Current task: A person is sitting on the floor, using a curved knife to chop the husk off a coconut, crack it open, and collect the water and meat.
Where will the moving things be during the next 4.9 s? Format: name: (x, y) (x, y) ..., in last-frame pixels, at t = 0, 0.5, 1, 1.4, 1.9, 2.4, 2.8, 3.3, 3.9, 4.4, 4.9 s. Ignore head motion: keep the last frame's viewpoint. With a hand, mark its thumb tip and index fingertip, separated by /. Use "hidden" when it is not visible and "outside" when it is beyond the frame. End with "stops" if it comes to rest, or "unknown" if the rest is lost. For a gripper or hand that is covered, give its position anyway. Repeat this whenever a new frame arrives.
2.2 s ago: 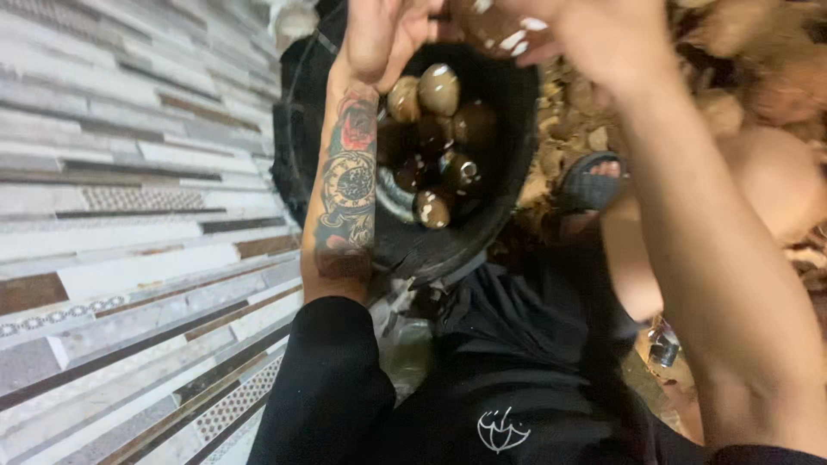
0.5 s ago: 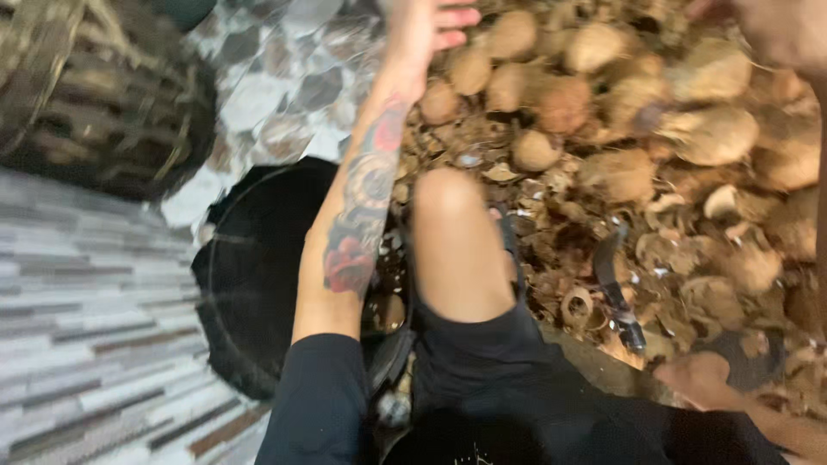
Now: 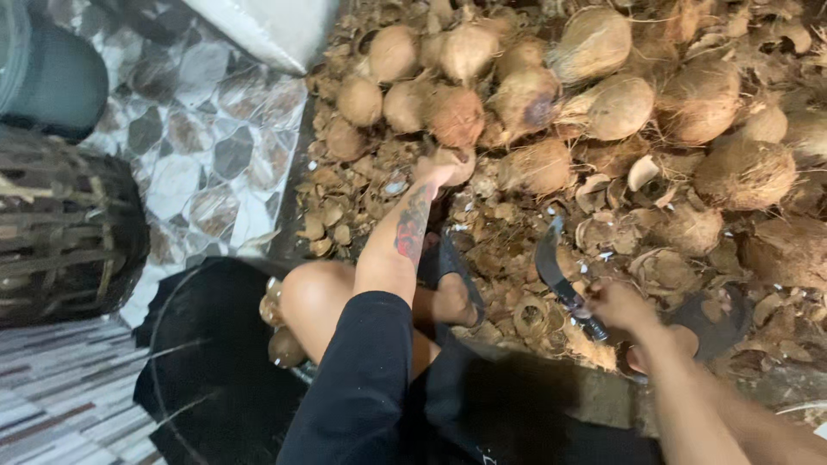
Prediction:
curved knife with black handle: (558, 278) (553, 277) (631, 314) (687, 367) (572, 360) (582, 362) outside outside (610, 418) (727, 401) (621, 356)
round light-brown coconut: (454, 165) (459, 184) (487, 217) (520, 274) (513, 274) (516, 274) (515, 264) (513, 270) (517, 272) (520, 270) (516, 262)
left hand: (465, 171)/(432, 165) (483, 179)/(447, 179) (442, 194)/(505, 193) (500, 235)/(524, 240) (508, 240)/(518, 244) (504, 242)/(520, 243) (503, 236)/(516, 237) (512, 245)/(508, 239) (511, 244)/(518, 237) (501, 242)/(518, 242) (502, 234)/(513, 229)
right hand: (582, 317)/(585, 302) (558, 329)/(570, 325) (570, 354)/(583, 358) (583, 414)/(599, 424) (555, 411)/(563, 433) (563, 398)/(567, 427) (570, 440)/(569, 444) (548, 417)/(553, 425) (563, 407)/(565, 412) (590, 422)/(596, 444) (588, 410)/(592, 414)

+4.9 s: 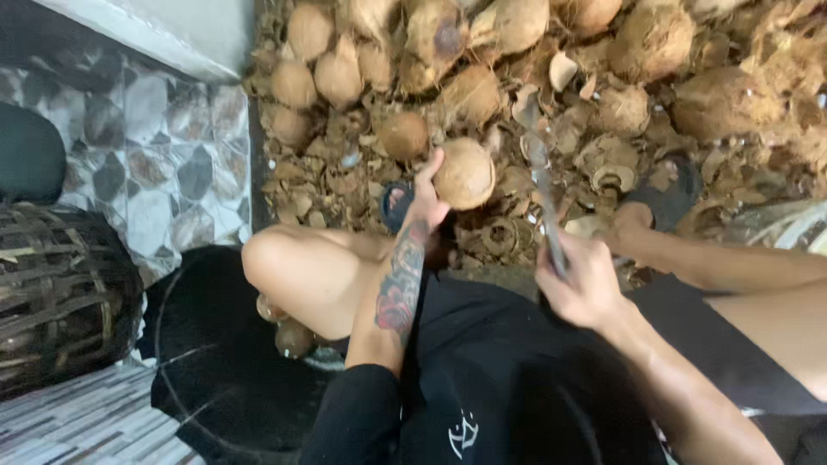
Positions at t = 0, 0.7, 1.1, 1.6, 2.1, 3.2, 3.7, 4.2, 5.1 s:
curved knife with black handle: (545, 200) (659, 328) (612, 192) (547, 219) (507, 214) (540, 249) (507, 220) (552, 261) (582, 178)
left hand: (443, 152)/(457, 151) (442, 160)/(460, 162) (448, 159)/(466, 161) (460, 165)/(469, 166) (437, 162)/(461, 158) (441, 165)/(460, 162) (442, 163)/(458, 168) (442, 165)/(468, 170) (425, 160)/(459, 159)
right hand: (543, 270)/(547, 272) (522, 285)/(522, 281) (537, 266)/(544, 273) (545, 273)/(548, 276) (528, 284)/(533, 292) (528, 275)/(525, 278) (529, 276)/(535, 268) (532, 277)/(537, 273) (563, 267)/(566, 274)

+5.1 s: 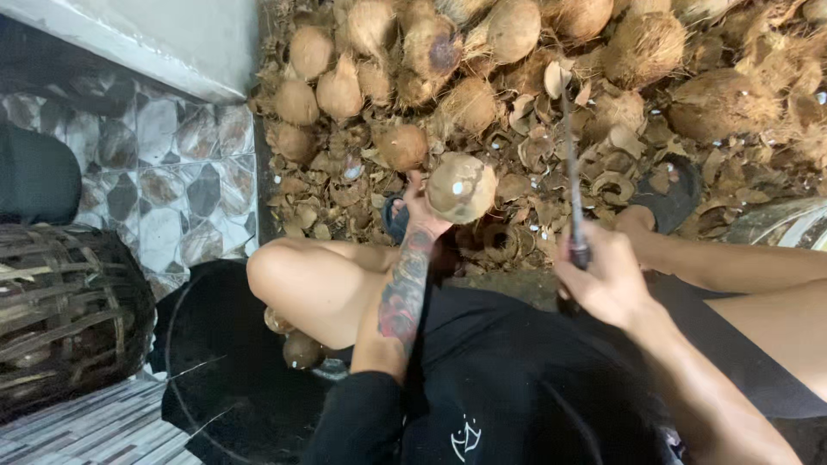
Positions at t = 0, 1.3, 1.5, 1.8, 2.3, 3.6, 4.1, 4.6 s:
curved knife with black handle: (572, 181) (674, 245) (512, 229) (587, 191) (561, 202) (718, 336) (675, 215) (600, 194)
round light-brown coconut: (460, 189) (475, 202) (471, 190) (466, 187) (463, 182) (465, 189) (468, 189) (474, 191)
left hand: (421, 170)/(454, 167) (462, 179)/(476, 185) (446, 172)/(464, 176) (444, 169)/(460, 169) (438, 159)/(459, 164) (444, 171)/(466, 175) (449, 166)/(466, 173) (458, 166)/(477, 172)
right hand: (558, 270)/(562, 277) (541, 280)/(552, 288) (516, 285)/(522, 289) (554, 272)/(561, 269) (554, 271)/(558, 271) (546, 277)/(559, 284) (546, 261)/(556, 260) (556, 276)/(560, 276)

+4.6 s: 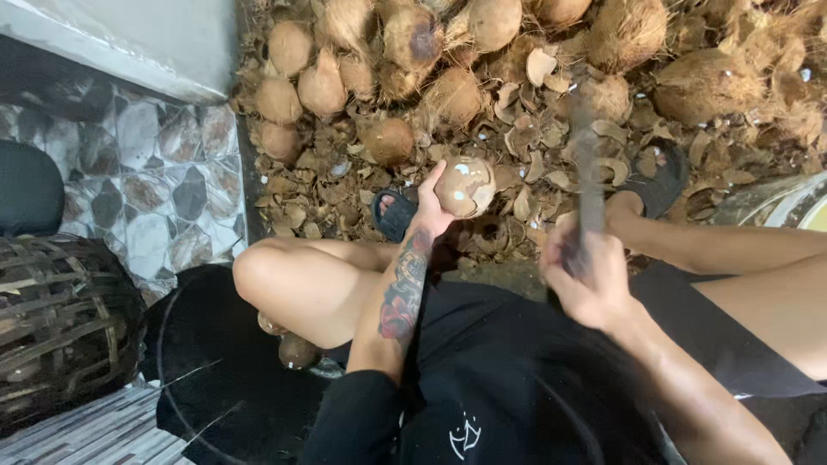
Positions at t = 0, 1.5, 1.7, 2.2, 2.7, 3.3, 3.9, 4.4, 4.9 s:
curved knife with black handle: (587, 187) (526, 214) (627, 202) (552, 196) (526, 226) (537, 227) (504, 222) (547, 223) (497, 218)
round light-brown coconut: (464, 187) (455, 184) (457, 191) (467, 193) (478, 204) (478, 200) (468, 186) (462, 186) (458, 182)
left hand: (447, 163)/(467, 169) (422, 169)/(448, 163) (433, 169)/(455, 175) (436, 167)/(459, 164) (465, 177)/(484, 182) (454, 171)/(474, 174) (440, 170)/(463, 164) (430, 178)/(448, 169) (452, 170)/(447, 154)
right hand: (546, 270)/(550, 270) (522, 274)/(533, 291) (543, 277)/(550, 264) (551, 268)/(553, 271) (525, 286)/(529, 299) (540, 273)/(543, 290) (523, 296)/(533, 306) (537, 271)/(542, 290) (512, 276)/(518, 281)

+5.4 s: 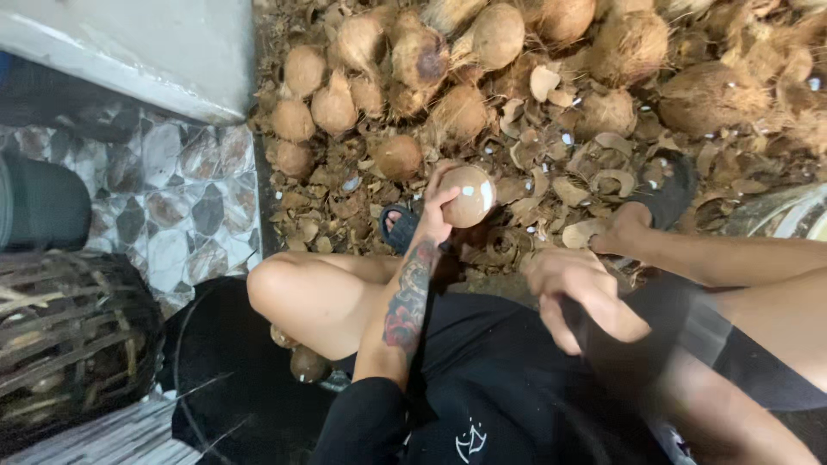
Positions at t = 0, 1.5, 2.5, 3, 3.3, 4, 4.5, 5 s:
curved knife with black handle: (653, 342) (514, 213) (508, 242) (530, 205) (505, 221) (512, 239) (520, 256) (498, 277)
left hand: (459, 188)/(456, 164) (430, 164)/(459, 164) (438, 160)/(462, 163) (434, 171)/(465, 162) (446, 171)/(463, 175) (453, 165)/(463, 166) (441, 170)/(466, 170) (464, 169)/(469, 177)
right hand: (534, 296)/(535, 308) (520, 273)/(537, 270) (516, 295)/(525, 273) (530, 272)/(543, 259) (524, 283)/(534, 271) (526, 278)/(533, 257) (519, 296)/(537, 275) (518, 287)/(529, 274)

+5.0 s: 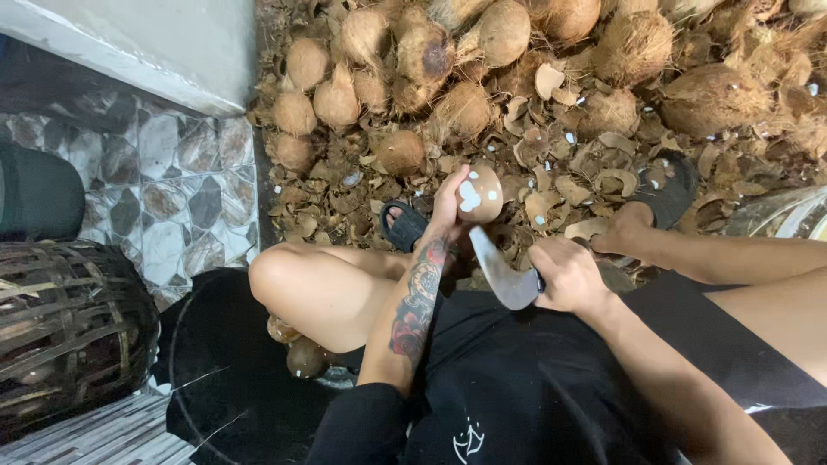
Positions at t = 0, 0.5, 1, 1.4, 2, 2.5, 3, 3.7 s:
curved knife with black handle: (504, 275) (513, 220) (494, 248) (503, 236) (508, 220) (539, 216) (518, 176) (520, 190)
round light-brown coconut: (477, 195) (477, 194) (476, 201) (479, 201) (464, 194) (470, 200) (458, 196) (462, 195)
left hand: (470, 168)/(474, 176) (471, 172)/(476, 174) (466, 175)/(477, 185) (464, 174)/(467, 190) (447, 171)/(464, 175) (459, 178)/(466, 179) (438, 175)/(453, 183) (437, 176)/(453, 182)
right hand: (524, 286)/(535, 273) (534, 274)/(553, 260) (543, 276)/(542, 262) (530, 282)/(542, 273) (531, 270)/(538, 261) (535, 255)/(546, 278) (524, 218)/(536, 176) (487, 198)/(488, 207)

